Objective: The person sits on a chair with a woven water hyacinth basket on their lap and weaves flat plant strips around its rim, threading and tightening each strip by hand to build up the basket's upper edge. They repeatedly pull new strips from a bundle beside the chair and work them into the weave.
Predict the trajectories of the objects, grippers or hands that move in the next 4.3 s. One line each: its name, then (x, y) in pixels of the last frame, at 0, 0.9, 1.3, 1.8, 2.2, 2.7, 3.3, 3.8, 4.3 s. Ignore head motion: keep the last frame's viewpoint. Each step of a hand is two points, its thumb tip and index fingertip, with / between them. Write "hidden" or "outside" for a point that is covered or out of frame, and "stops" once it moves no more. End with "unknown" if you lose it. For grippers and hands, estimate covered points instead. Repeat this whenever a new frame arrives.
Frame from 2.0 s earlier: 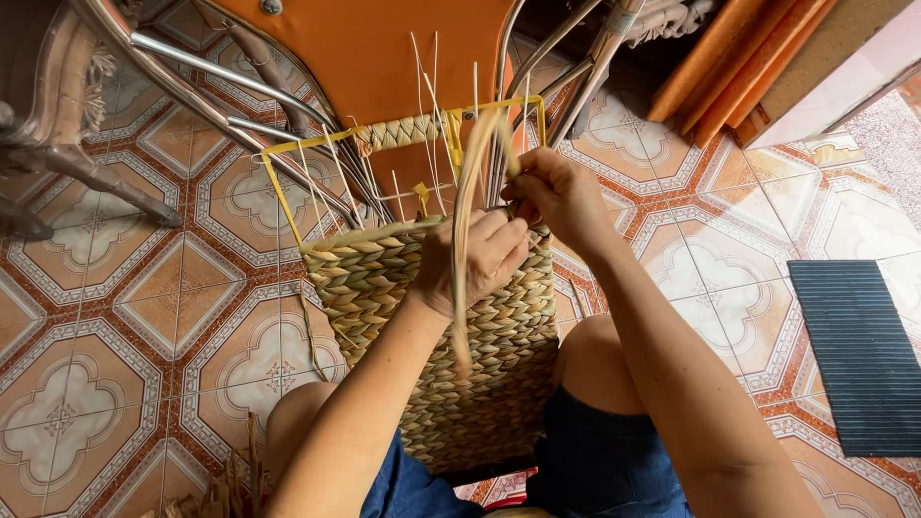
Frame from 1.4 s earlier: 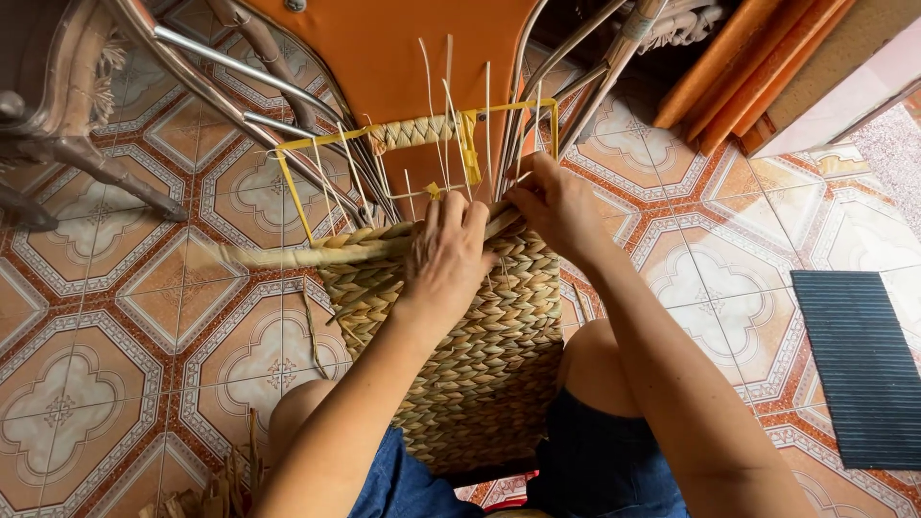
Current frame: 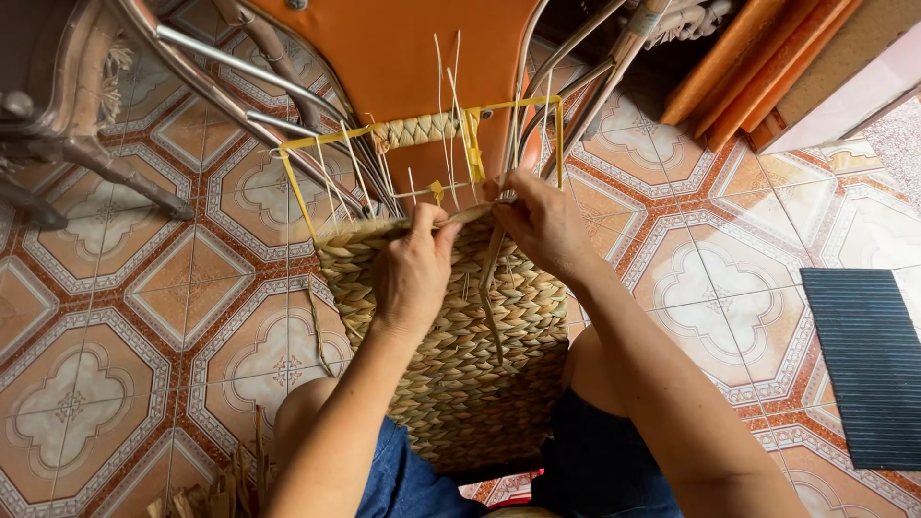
pale water hyacinth strip: (381, 227) (460, 298) (505, 261) (513, 261) (414, 180) (451, 224) (343, 253) (396, 156) (503, 143)
tan water hyacinth strip with brown tip: (489, 285) hidden hidden (444, 334) (423, 364) (449, 309) (465, 235) (290, 278) hidden
left hand: (451, 221)/(438, 224) (430, 201)/(453, 221) (475, 217)/(483, 207) (493, 234)/(487, 234) (477, 245)/(469, 220) (440, 238)/(417, 236) (446, 255)/(443, 222) (450, 223)/(432, 213) (480, 220)/(476, 219)
right hand: (497, 202)/(496, 198) (488, 201)/(490, 196) (511, 192)/(504, 186) (498, 191)/(497, 188) (483, 204)/(486, 198) (493, 207)/(494, 203) (509, 188)/(505, 186) (472, 198)/(478, 195) (490, 188)/(489, 181)

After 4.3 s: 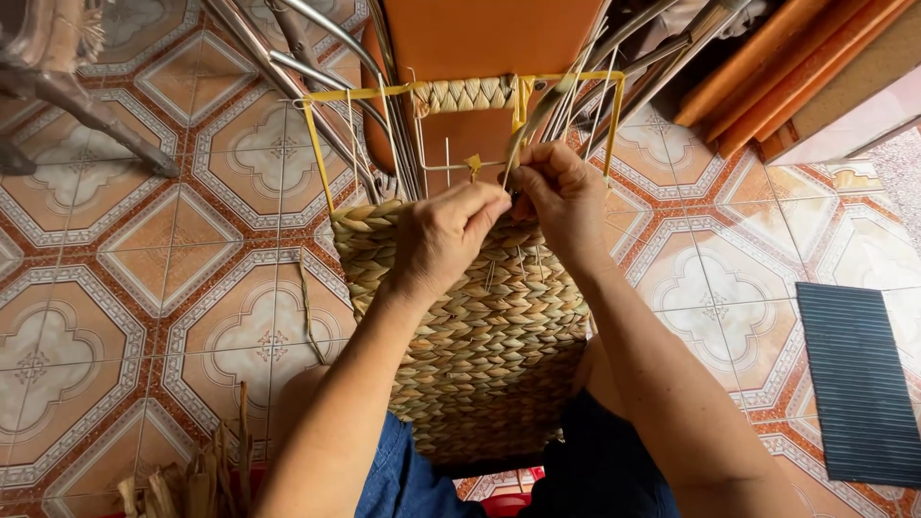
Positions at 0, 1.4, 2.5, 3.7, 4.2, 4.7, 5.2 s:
woven water hyacinth basket with yellow frame: (468, 288) (469, 288) (468, 285) (459, 277) (469, 273) (462, 267) (461, 279)
pale water hyacinth strip: (535, 122) (397, 119) (510, 139) (449, 188) (443, 192) (427, 183) (421, 194)
tan water hyacinth strip with brown tip: hidden hidden hidden hidden (472, 227) (472, 227) (434, 256)
left hand: (506, 202)/(502, 201) (452, 208)/(441, 186) (456, 186)/(457, 186) (458, 201)/(435, 209) (431, 179)/(433, 176) (441, 176)/(429, 185) (380, 183)/(381, 186)
right hand: (516, 170)/(515, 162) (486, 182)/(495, 171) (491, 186)/(502, 165) (581, 248)/(561, 295) unknown

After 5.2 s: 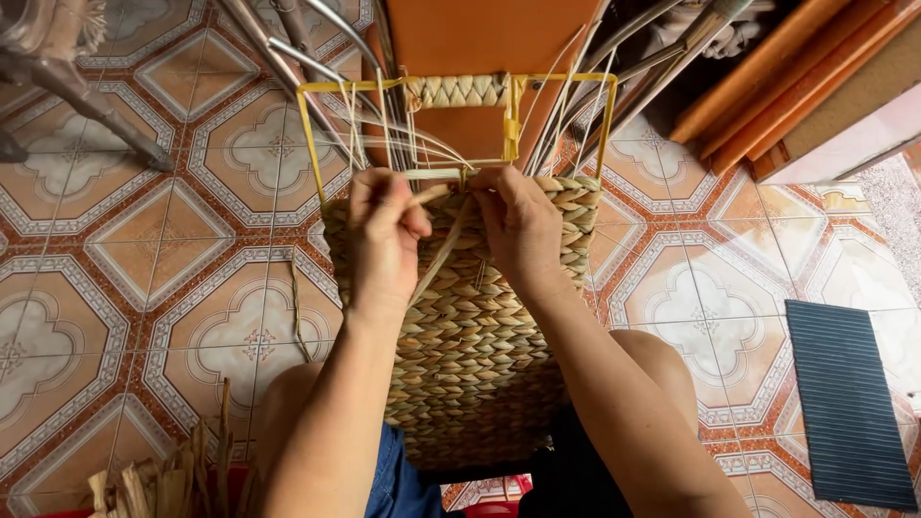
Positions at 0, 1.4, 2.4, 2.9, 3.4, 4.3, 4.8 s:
pale water hyacinth strip: (429, 194) (458, 111) (382, 215) (361, 102) (348, 152) (362, 182) (398, 151)
tan water hyacinth strip with brown tip: (439, 256) (289, 291) hidden hidden hidden hidden hidden
left hand: (389, 181)/(389, 185) (437, 197)/(434, 196) (367, 240)/(363, 213) (404, 181)/(406, 178) (409, 191)/(402, 182) (366, 197)/(362, 182) (400, 191)/(400, 188)
right hand: (480, 190)/(484, 185) (457, 180)/(453, 171) (432, 190)/(422, 168) (433, 175)/(438, 167) (431, 171)/(424, 167) (403, 189)/(404, 175) (419, 171)/(420, 169)

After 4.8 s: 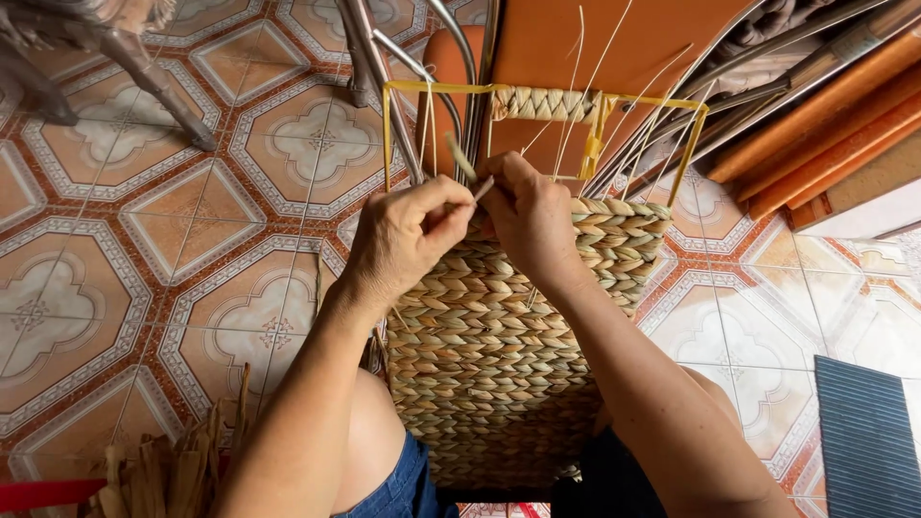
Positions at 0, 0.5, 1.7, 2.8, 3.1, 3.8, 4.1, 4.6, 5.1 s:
pale water hyacinth strip: (463, 161) (427, 204) (436, 187) hidden hidden hidden hidden hidden hidden
tan water hyacinth strip with brown tip: hidden (413, 260) (403, 245) (390, 261) (388, 260) (390, 256) (389, 256) (409, 268) (411, 282)
long golden water hyacinth strip: hidden hidden hidden hidden hidden (226, 439) (120, 461) (433, 195) (297, 273)
left hand: (465, 202)/(465, 199) (418, 201)/(395, 205) (389, 178)/(407, 185) unknown
right hand: (481, 184)/(482, 181) (462, 190)/(468, 179) (493, 196)/(486, 179) (461, 217)/(455, 164) (461, 218)/(452, 163) (464, 214)/(455, 158) (463, 211)/(455, 160) (460, 198)/(472, 195) (480, 234)/(486, 224)

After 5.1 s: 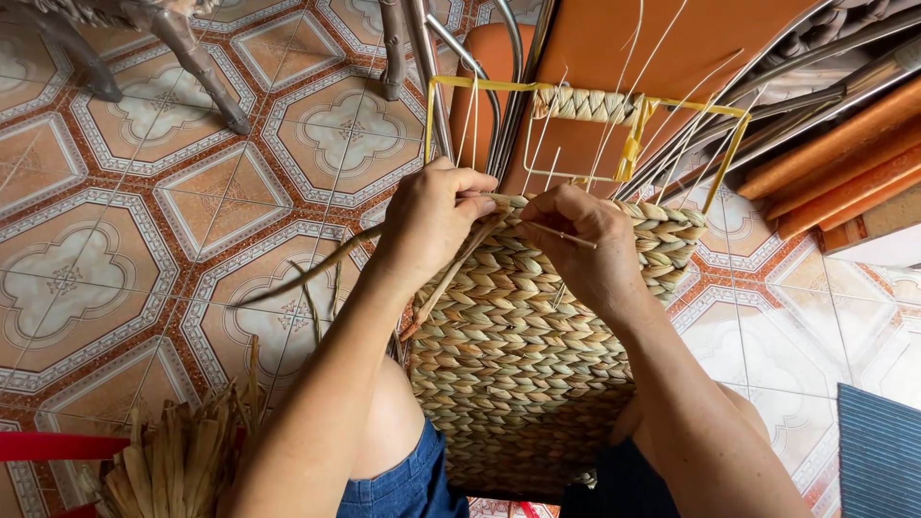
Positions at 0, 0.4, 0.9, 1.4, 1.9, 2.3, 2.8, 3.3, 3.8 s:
tan water hyacinth strip with brown tip: (449, 273) (430, 289) (462, 207) (495, 121) (414, 189) (405, 182) (381, 158) hidden hidden
long golden water hyacinth strip: (338, 255) (342, 247) (282, 322) (459, 231) (429, 257) (295, 243) (287, 62) (407, 52) (286, 209)
left hand: (492, 205)/(491, 186) (485, 206)/(481, 189) (447, 187)/(436, 182) (471, 192)/(467, 189) (418, 205)/(411, 189) (437, 220)/(425, 191) (443, 181)/(433, 171) (449, 161)/(444, 176) (440, 179)/(439, 161)
right hand: (522, 232)/(529, 222) (509, 171)/(518, 172) (469, 195)/(466, 183) (495, 182)/(494, 176) (478, 180)/(482, 174) (480, 175)/(472, 167) (471, 183)/(480, 177) (483, 178)/(483, 171) (464, 179)/(456, 177)

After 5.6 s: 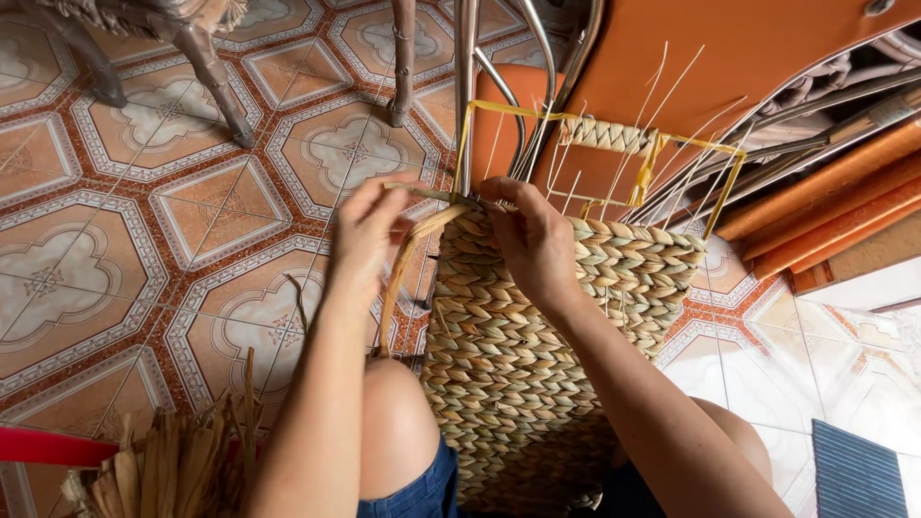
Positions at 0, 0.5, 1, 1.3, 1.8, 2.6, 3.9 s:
long golden water hyacinth strip: (403, 259) (400, 264) (399, 263) (396, 259) (397, 265) (407, 273) (352, 200)
greenish water hyacinth strip: hidden hidden hidden (131, 289) (333, 323) (337, 296) (316, 172)
right hand: (497, 208)/(490, 189) (493, 240)/(484, 218) (488, 244)/(475, 228) (490, 233)/(480, 224) (464, 196)/(470, 180) (475, 195)/(474, 178) (408, 167)/(427, 154)

